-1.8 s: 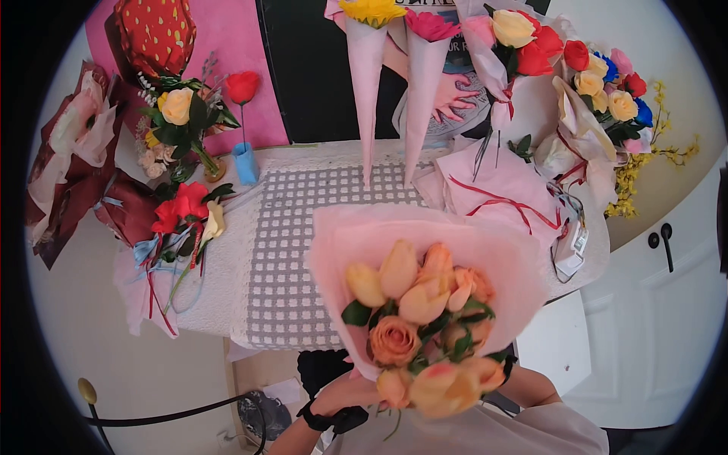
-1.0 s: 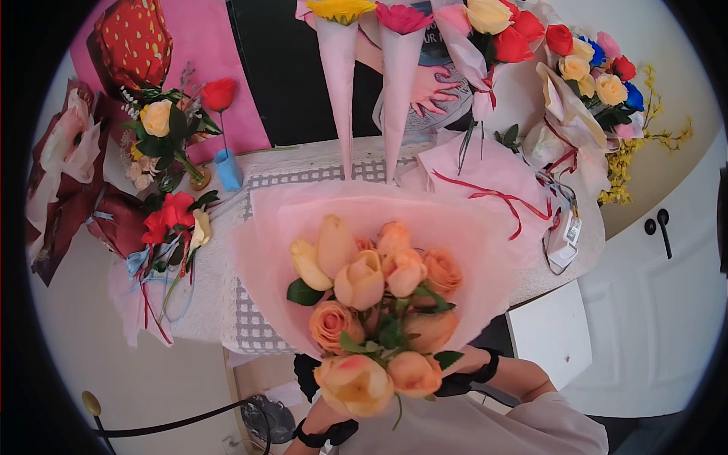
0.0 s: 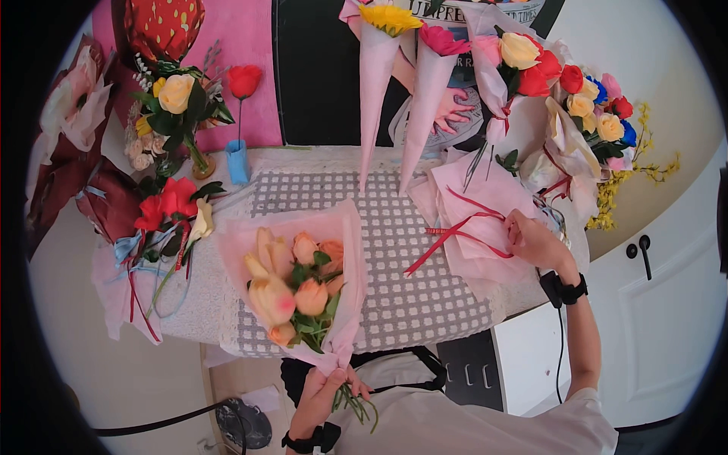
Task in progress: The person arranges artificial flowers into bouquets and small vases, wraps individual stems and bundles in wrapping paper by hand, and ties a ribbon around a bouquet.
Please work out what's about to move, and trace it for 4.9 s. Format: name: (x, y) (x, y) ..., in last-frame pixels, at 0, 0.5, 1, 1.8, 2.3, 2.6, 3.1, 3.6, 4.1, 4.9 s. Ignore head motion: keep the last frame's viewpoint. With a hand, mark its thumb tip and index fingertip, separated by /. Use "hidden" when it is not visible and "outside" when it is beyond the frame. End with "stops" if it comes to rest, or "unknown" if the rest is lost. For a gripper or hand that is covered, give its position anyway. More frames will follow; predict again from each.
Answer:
peach flower bouquet in pink wrapping paper: (307, 293) (312, 295) (309, 293) (266, 294) (100, 339) (338, 263) (364, 286) (360, 283) (366, 281) (357, 274)
red printed ribbon: (473, 216) (473, 216) (476, 211) (451, 188) (262, 279) (319, 327) (334, 330) (340, 331) (351, 336) (340, 328)
left hand: (341, 368)/(353, 384) (340, 367)/(350, 382) (340, 366)/(348, 383) (310, 375)/(332, 387) (189, 421)/(209, 415) (351, 339)/(370, 362) (378, 350)/(393, 374) (372, 347)/(393, 373) (376, 359)/(365, 354) (330, 336)/(317, 336)
right hand: (512, 243)/(511, 230) (517, 243)/(525, 241) (519, 231)/(527, 227) (467, 130)/(465, 123) (341, 288)/(340, 274) (400, 324)/(396, 313) (416, 343)/(423, 337) (404, 350)/(403, 352) (372, 346)/(362, 344) (366, 338)/(358, 336)

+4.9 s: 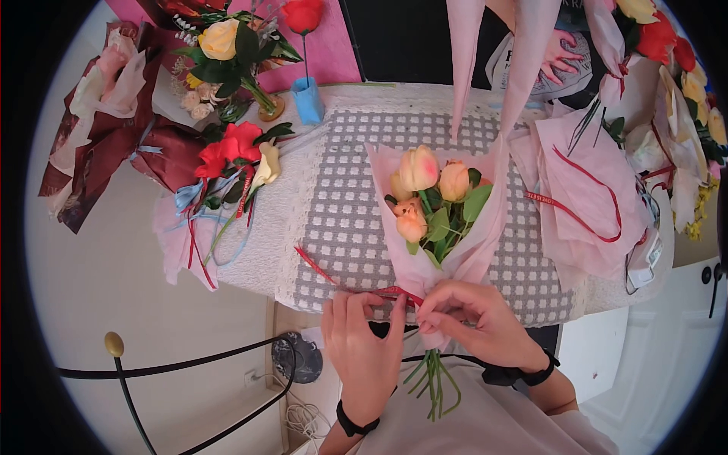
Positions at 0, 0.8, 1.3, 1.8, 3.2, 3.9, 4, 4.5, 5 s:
red printed ribbon: (407, 297) (424, 293) (426, 299) (471, 318) (469, 299) (464, 300) (466, 300) (468, 295) (472, 295)
left hand: (394, 306)/(378, 304) (409, 328)/(406, 322) (434, 347)/(442, 338) (436, 324)/(453, 317) (465, 303)/(467, 299) (465, 307)/(463, 303) (466, 310)/(464, 303) (454, 304)/(467, 294) (458, 301)/(455, 280)
right hand: (432, 319)/(423, 315) (440, 312)/(427, 288) (443, 302)/(432, 285) (499, 273)/(505, 248) (519, 296)/(521, 287) (535, 301)/(534, 281) (538, 300)/(538, 279) (543, 292)/(539, 270) (541, 302)/(540, 275)

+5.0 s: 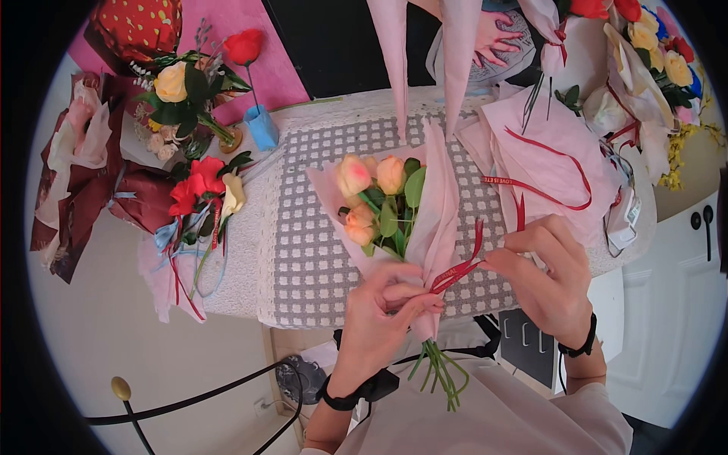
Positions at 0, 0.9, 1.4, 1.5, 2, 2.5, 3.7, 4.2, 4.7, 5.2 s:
peach flower bouquet in pink wrapping paper: (400, 237) (399, 235) (400, 237) (399, 237) (401, 236) (399, 237) (397, 235) (380, 225) (392, 233) (395, 238)
red printed ribbon: (437, 287) (439, 286) (437, 284) (437, 286) (435, 290) (434, 294) (423, 296) (408, 289) (417, 306) (418, 314)
left hand: (427, 295)/(421, 275) (427, 296)/(428, 295) (426, 295)/(425, 294) (423, 297)/(424, 296) (424, 296)/(419, 295) (435, 295)/(422, 299) (414, 290)/(407, 295) (383, 289)/(379, 295) (362, 296)/(361, 300) (378, 302)/(381, 306)
right hand: (508, 281)/(499, 254) (499, 268)/(505, 259) (440, 318)/(447, 289) (436, 318)/(443, 290) (430, 318)/(431, 297) (425, 314)/(434, 298) (475, 303)/(482, 313) (502, 254)/(502, 282) (510, 259)/(502, 293) (493, 270)/(492, 291)

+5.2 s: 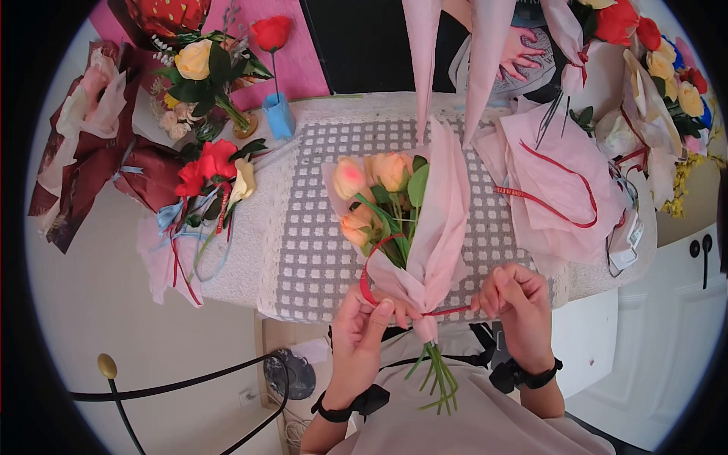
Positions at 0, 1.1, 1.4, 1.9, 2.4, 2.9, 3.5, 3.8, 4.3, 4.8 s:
red printed ribbon: (424, 315) (436, 316) (436, 318) (417, 322) (415, 322) (424, 322) (416, 321) (405, 318) (414, 311) (421, 319)
left hand: (386, 300)/(389, 305) (425, 299)/(428, 304) (426, 297)/(428, 305) (384, 286)/(398, 301) (359, 293)/(352, 304) (405, 308)/(394, 321) (401, 313)/(390, 317) (381, 306)/(380, 299) (379, 299)/(373, 306) (395, 307)/(394, 290)
right hand: (501, 278)/(499, 298) (464, 305)/(459, 298) (462, 306)/(454, 302) (491, 290)/(483, 290) (475, 274)/(479, 250) (448, 322)/(462, 325) (445, 315)/(455, 316) (455, 312)/(467, 308) (464, 289)/(474, 290) (445, 310)/(447, 289)

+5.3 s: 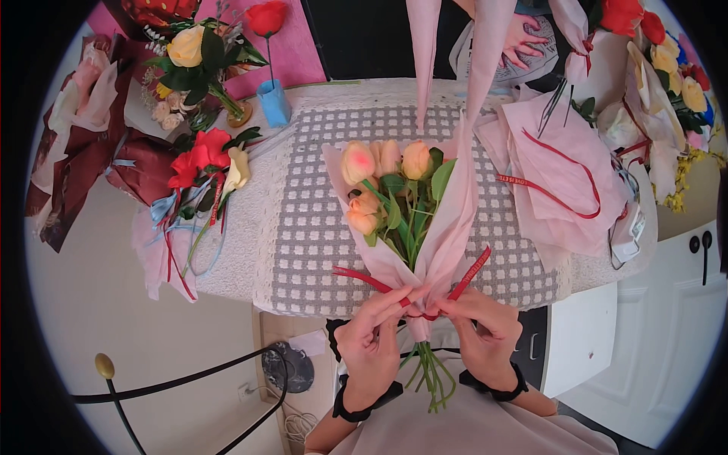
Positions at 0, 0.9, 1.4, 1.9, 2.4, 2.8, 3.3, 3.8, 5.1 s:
left hand: (396, 305)/(400, 287) (414, 315)/(426, 313) (389, 300)/(401, 300) (416, 312)/(423, 296) (422, 318)/(413, 307) (421, 319)/(417, 314) (420, 317)/(417, 317) (413, 330)/(416, 327) (420, 326)/(417, 325)
right hand: (448, 308)/(440, 299) (441, 328)/(429, 326) (448, 323)/(433, 321) (434, 307)/(423, 298) (429, 313)/(424, 306) (432, 324)/(421, 313) (435, 323)/(428, 314) (436, 317)/(435, 309) (434, 328)/(431, 314)

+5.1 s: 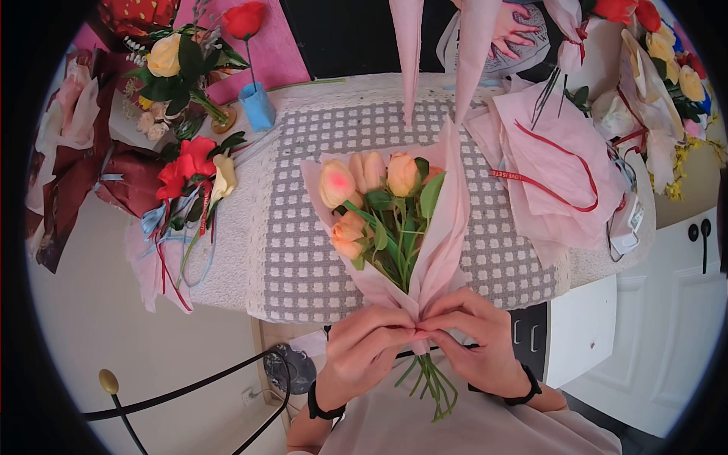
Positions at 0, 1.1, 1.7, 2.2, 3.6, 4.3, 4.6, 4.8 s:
peach flower bouquet in pink wrapping paper: (395, 246) (395, 245) (396, 242) (376, 231) (380, 237) stops
red printed ribbon: (419, 331) (430, 327) (429, 323) (390, 321) stops
left hand: (415, 331)/(412, 331) (417, 325)/(409, 328) (415, 317)/(408, 321) (371, 307)/(361, 311) (364, 324)/(361, 319) (369, 325)/(364, 313) (362, 330)/(364, 318) (357, 330)/(360, 319)
right hand: (430, 332)/(425, 319) (433, 334)/(445, 331) (447, 331)/(453, 329) (454, 323)/(469, 326) (417, 331)/(422, 330) (419, 329)/(424, 325) (422, 331)/(431, 330) (422, 331)/(435, 330)

